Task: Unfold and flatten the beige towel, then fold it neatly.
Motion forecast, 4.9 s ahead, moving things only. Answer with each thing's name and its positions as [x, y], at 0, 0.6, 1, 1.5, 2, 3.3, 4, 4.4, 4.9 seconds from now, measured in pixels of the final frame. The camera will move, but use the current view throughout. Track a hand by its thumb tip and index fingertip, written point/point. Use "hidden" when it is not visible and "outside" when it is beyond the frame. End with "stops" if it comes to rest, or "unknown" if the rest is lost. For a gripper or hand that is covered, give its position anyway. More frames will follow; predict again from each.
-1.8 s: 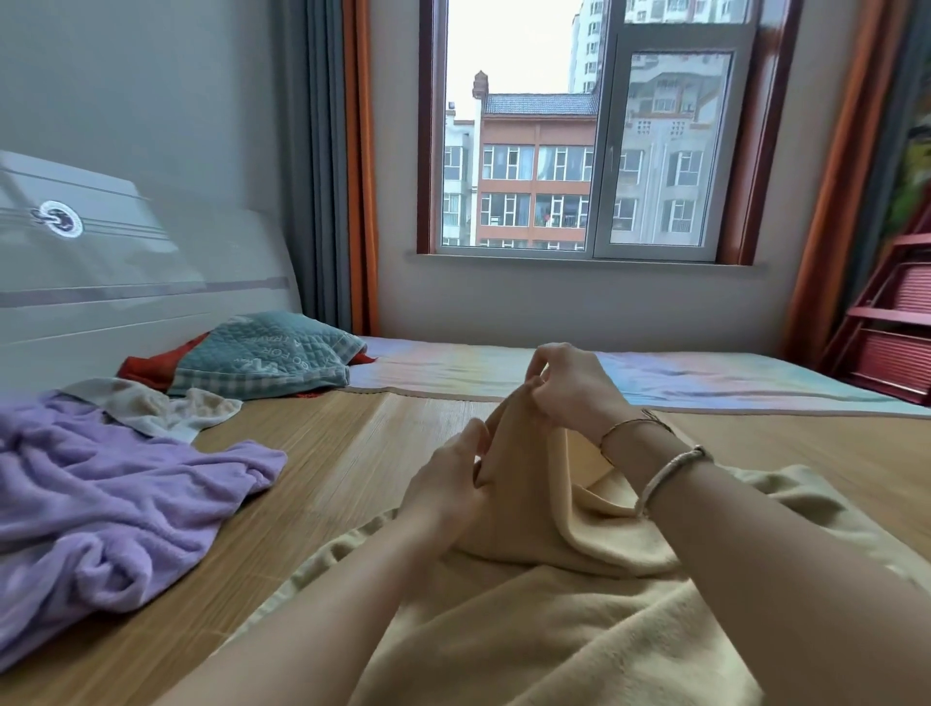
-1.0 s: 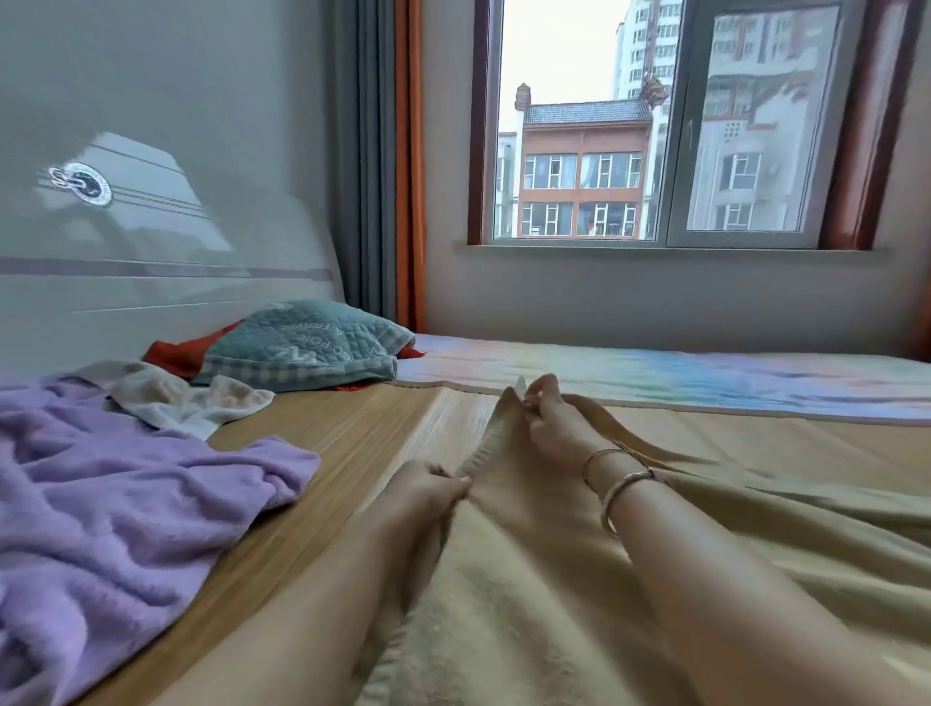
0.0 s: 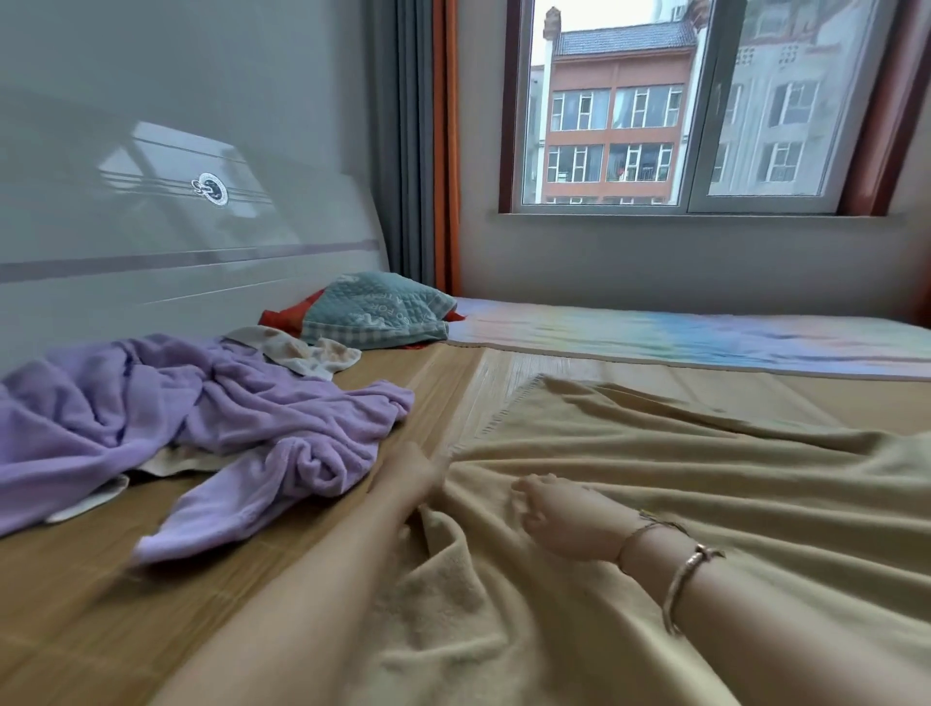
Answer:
beige towel: [655, 509] [772, 626] [832, 675] outside outside outside [806, 615] [788, 560] [784, 546]
left hand: [457, 452]/[421, 471] [387, 591]/[349, 629] [339, 666]/[310, 632] [287, 629]/[286, 568] outside/[795, 701] unknown
right hand: [525, 510]/[516, 480] [483, 596]/[480, 538] [505, 690]/[509, 624] outside/[527, 638] outside unknown

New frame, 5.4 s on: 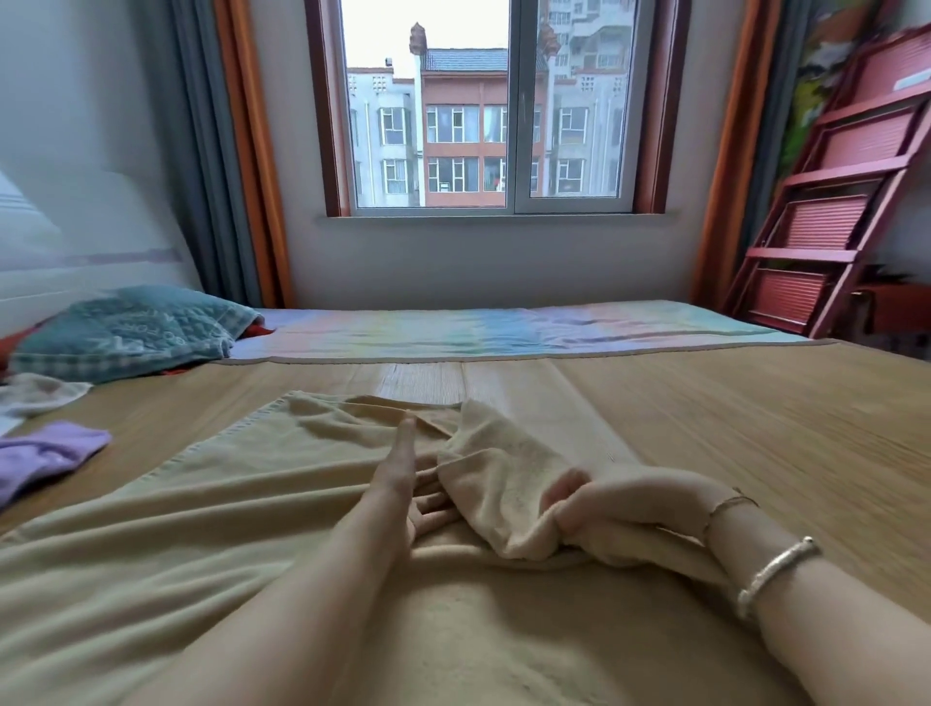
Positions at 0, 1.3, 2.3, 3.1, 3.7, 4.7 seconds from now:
beige towel: [393, 553] [501, 496] [462, 548] outside [42, 638] outside
left hand: [426, 417]/[458, 457] [521, 427]/[518, 426] [747, 575]/[712, 543] outside/[701, 705] outside outside
right hand: [536, 546]/[545, 539] [648, 428]/[642, 417] [737, 502]/[745, 477] [702, 493]/[683, 514] [25, 401]/[82, 424] [10, 633]/[98, 548]

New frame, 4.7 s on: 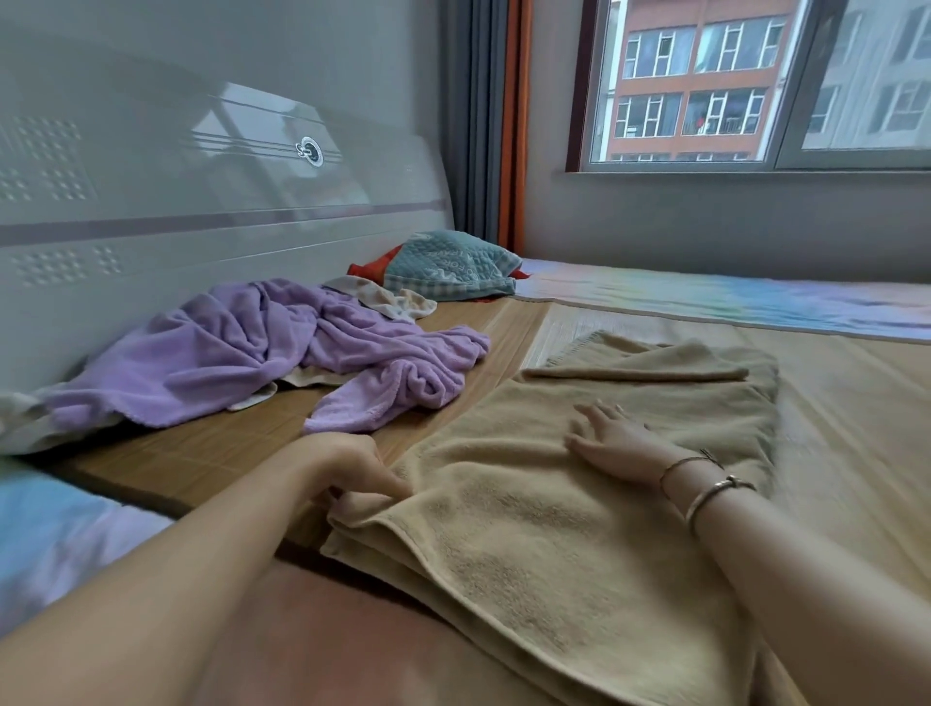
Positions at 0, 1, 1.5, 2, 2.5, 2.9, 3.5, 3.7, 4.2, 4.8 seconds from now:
beige towel: [582, 488] outside outside [809, 600] [851, 601] [863, 598] [892, 624] [867, 634] [834, 617] [838, 568]
left hand: [422, 495]/[380, 485] [713, 503]/[612, 435] [610, 510]/[565, 480] [734, 511]/[694, 475] outside/[866, 494] outside/[880, 466] outside/[872, 562] outside/[693, 604] [461, 582]/[537, 531] [498, 432]/[488, 421]
right hand: [564, 436]/[573, 404] [859, 518]/outside [829, 568]/[851, 550] [867, 585]/[838, 521] outside outside outside outside outside outside

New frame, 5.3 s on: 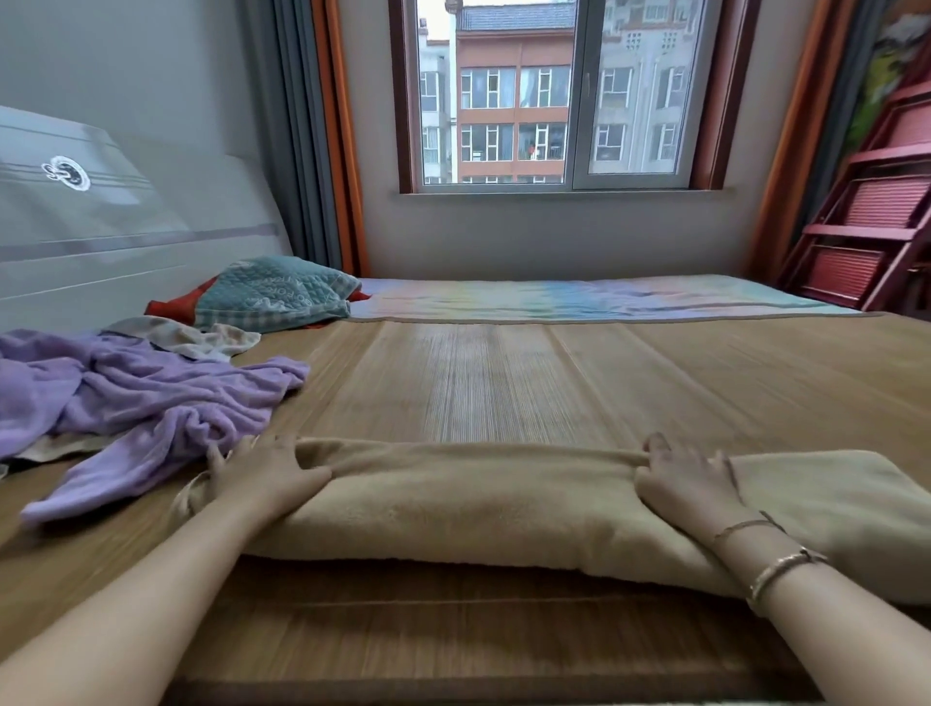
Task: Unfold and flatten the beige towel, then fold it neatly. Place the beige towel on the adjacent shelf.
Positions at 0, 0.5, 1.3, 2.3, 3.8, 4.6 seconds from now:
beige towel: [524, 507] [524, 508] [596, 519] [572, 512] [206, 530] hidden
left hand: [327, 463]/[294, 433] [613, 481]/[574, 450] [739, 515]/[669, 478] [393, 388]/[435, 439] outside/[36, 416] unknown
right hand: [654, 469]/[646, 449] [755, 483]/[748, 457] outside [532, 379]/[525, 377] [410, 432]/[487, 443] unknown

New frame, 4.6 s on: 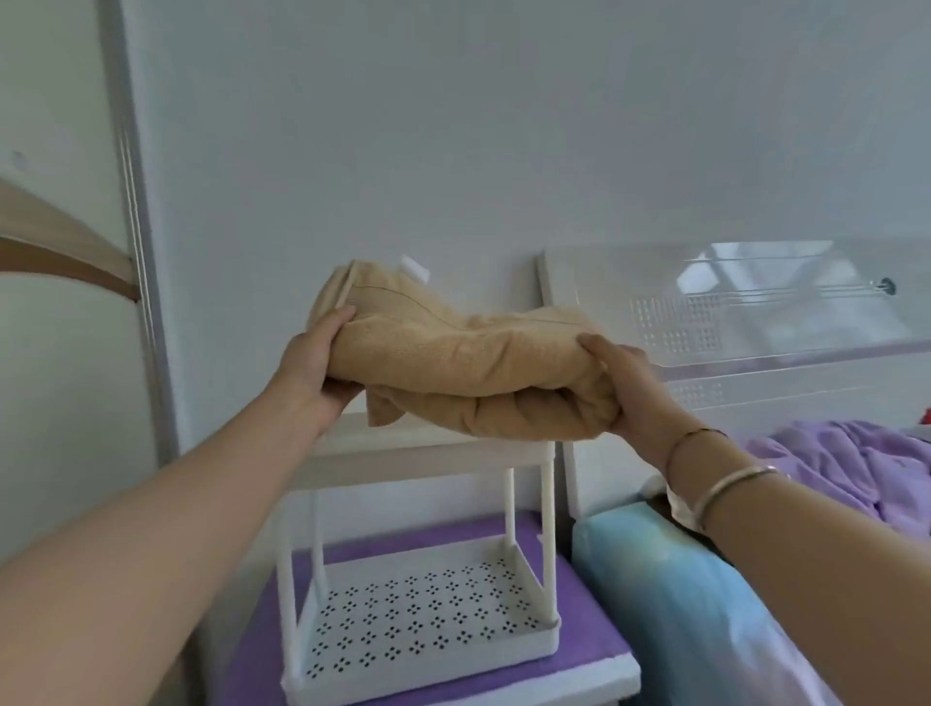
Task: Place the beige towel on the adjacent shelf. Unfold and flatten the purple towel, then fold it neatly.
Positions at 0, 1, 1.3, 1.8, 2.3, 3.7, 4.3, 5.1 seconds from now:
beige towel: [465, 364] [419, 409] [421, 412] [426, 421] hidden hidden hidden hidden
purple towel: [858, 469] [858, 469] [858, 469] [858, 469] outside outside outside outside
left hand: [365, 304]/[360, 314] [373, 369]/[370, 367] [381, 395]/[377, 408] [735, 507]/[718, 491] outside unknown
right hand: [573, 327]/[581, 347] [470, 373]/[469, 372] [471, 395]/[469, 395] [824, 529]/[798, 490] outside unknown

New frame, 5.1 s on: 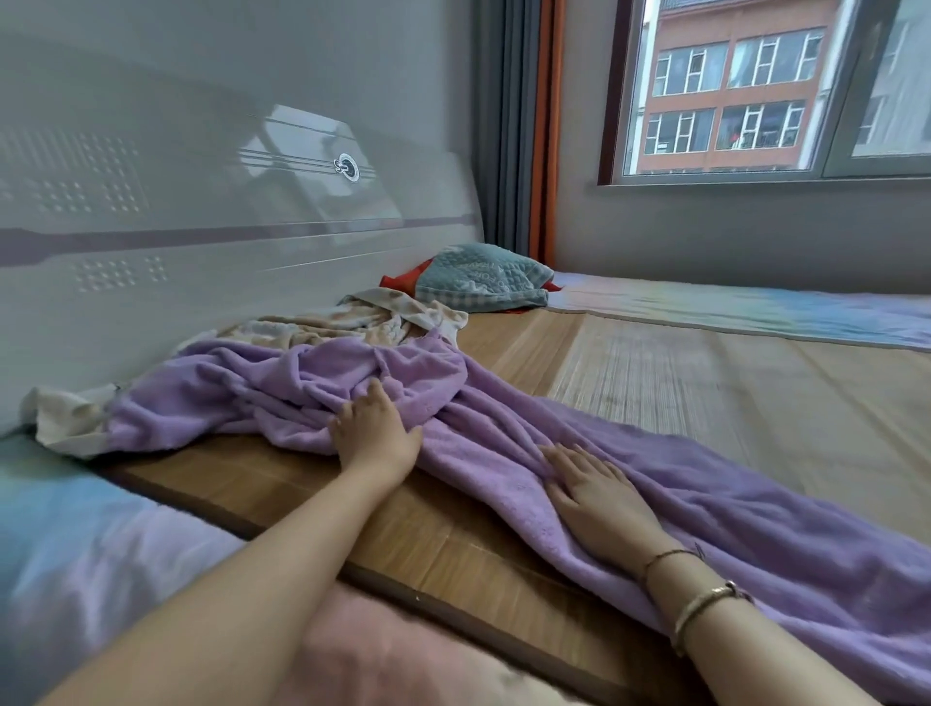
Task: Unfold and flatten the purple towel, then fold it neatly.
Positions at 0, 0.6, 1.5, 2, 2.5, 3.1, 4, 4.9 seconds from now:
purple towel: [495, 437] [490, 457] [593, 569] [698, 600] [414, 362] [564, 474] [592, 509] [835, 132]
left hand: [413, 423]/[372, 386] [435, 480]/[406, 458] [491, 584]/[511, 550] [602, 589]/[606, 509] [316, 333]/[261, 271] [577, 549]/[571, 531] [617, 444]/[628, 429] [673, 178]/[649, 148]
right hand: [544, 472]/[539, 434] [580, 518]/[555, 478] [781, 528]/[783, 560] [834, 429]/[807, 446] [428, 256]/[426, 269] [696, 590]/[682, 553] [655, 456]/[658, 439] [852, 173]/[898, 173]

